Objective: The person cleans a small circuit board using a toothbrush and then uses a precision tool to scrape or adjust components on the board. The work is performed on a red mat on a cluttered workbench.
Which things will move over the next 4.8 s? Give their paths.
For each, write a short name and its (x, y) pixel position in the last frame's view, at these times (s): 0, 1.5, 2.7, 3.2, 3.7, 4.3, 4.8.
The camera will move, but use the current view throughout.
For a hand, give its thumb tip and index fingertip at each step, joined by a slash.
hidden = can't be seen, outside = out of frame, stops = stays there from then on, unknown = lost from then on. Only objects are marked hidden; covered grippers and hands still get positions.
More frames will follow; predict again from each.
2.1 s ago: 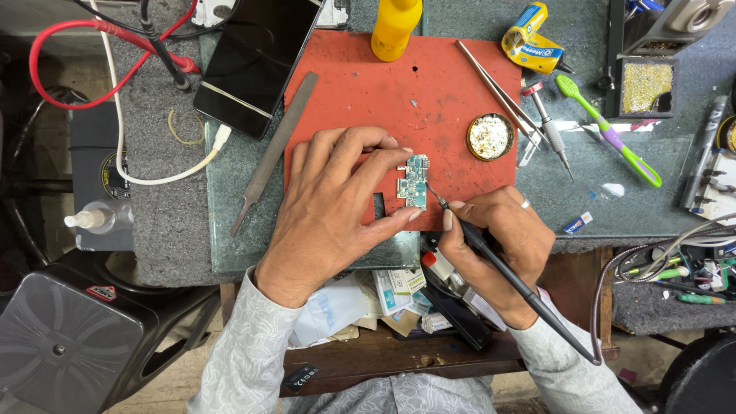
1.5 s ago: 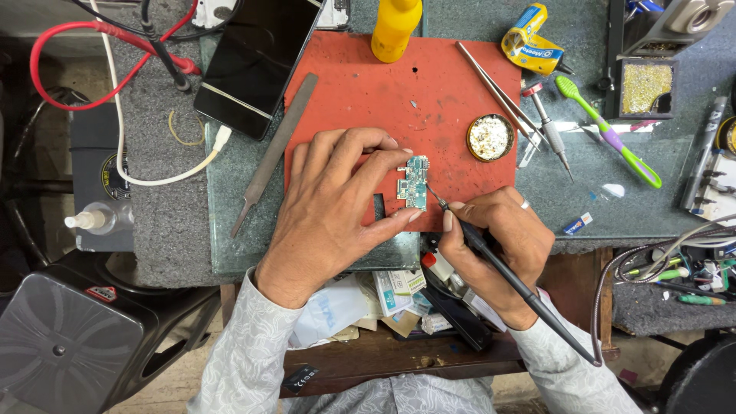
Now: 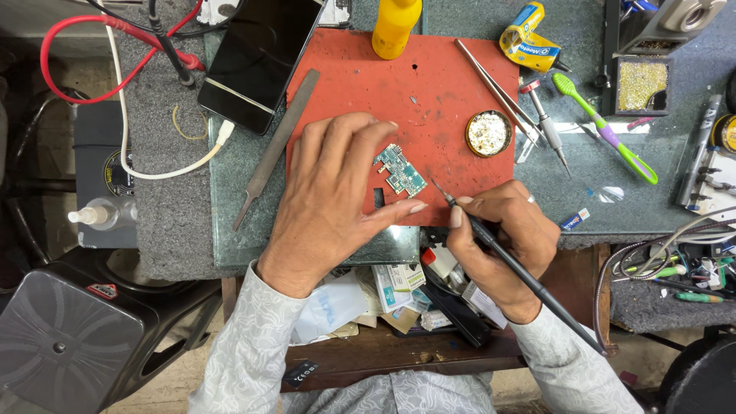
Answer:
black soldering iron: (508, 260) (508, 258) (507, 256) (507, 255) (506, 255) (567, 213) (541, 214)
left hand: (419, 210)/(384, 133) (404, 202)/(391, 144) (402, 202)/(395, 144) (402, 202)/(396, 144) (402, 202)/(396, 144) (401, 196)/(397, 115) (405, 203)/(398, 143)
right hand: (457, 209)/(471, 207) (446, 209)/(457, 202) (442, 210)/(453, 202) (443, 210)/(454, 201) (444, 209)/(453, 203) (519, 163)/(530, 156) (495, 167)/(503, 153)

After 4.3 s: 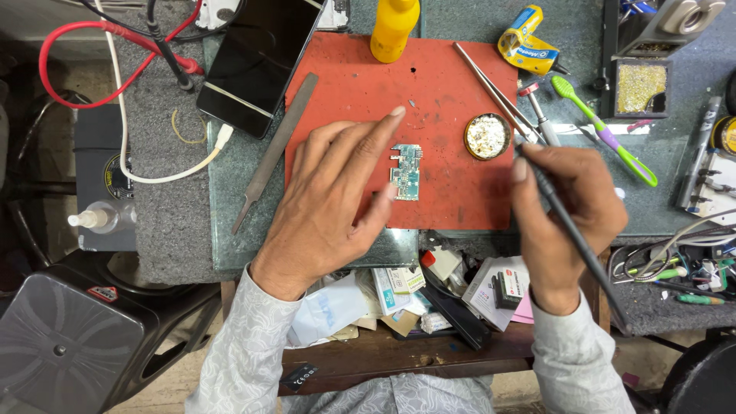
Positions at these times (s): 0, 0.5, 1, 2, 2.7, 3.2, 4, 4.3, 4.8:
black soldering iron: (562, 215) (536, 216) (519, 259) (478, 261) stops
left hand: (397, 198)/(392, 118) (401, 205)/(394, 146) (390, 200)/(394, 147) (374, 193)/(404, 165) (384, 184)/(382, 159) (390, 189)/(382, 168) stops
right hand: (514, 165)/(525, 159) (491, 169)/(498, 156) (463, 210)/(473, 198) (428, 227)/(437, 213) (427, 227)/(432, 212) stops

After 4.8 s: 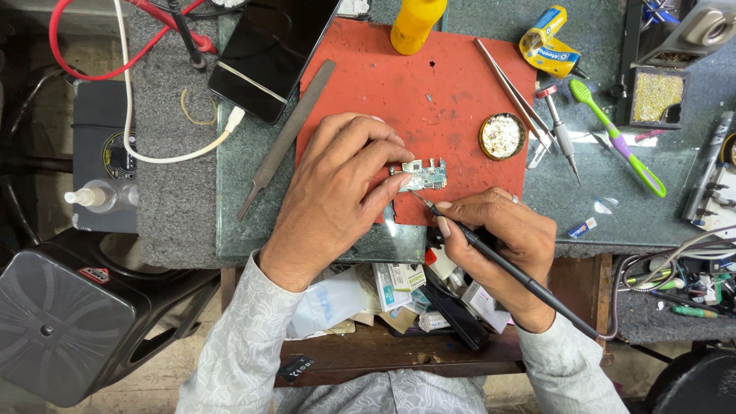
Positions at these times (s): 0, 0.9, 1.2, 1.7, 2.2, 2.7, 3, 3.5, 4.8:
left hand: (409, 183)/(403, 161) (409, 185)/(402, 162) (409, 183)/(402, 161) (409, 183)/(403, 161) (408, 185)/(402, 163) (408, 185)/(402, 163) (408, 185)/(402, 163) (407, 184)/(401, 162) (396, 203)/(405, 161)

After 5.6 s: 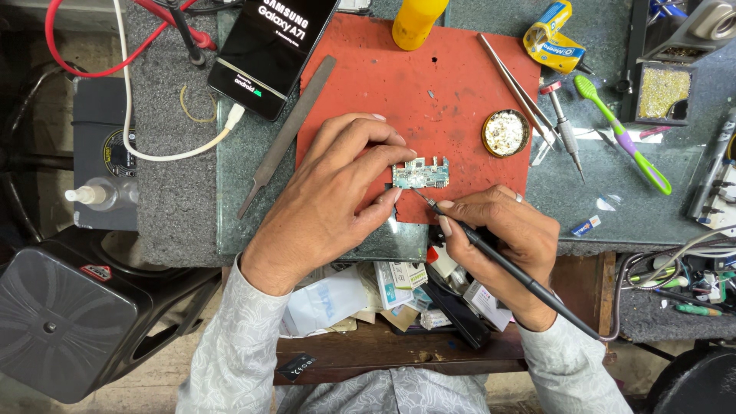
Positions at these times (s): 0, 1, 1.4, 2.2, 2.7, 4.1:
small green circuit board: (421, 175) (424, 174) (424, 176) (433, 173) (435, 177) (437, 178)
black soldering iron: (500, 260) (502, 260) (513, 260) (550, 237) (535, 260) (596, 230)
right hand: (444, 220)/(449, 208) (444, 219)/(450, 210) (459, 218)/(464, 210) (504, 179)/(511, 177) (499, 192)/(510, 195) (541, 156)/(540, 152)

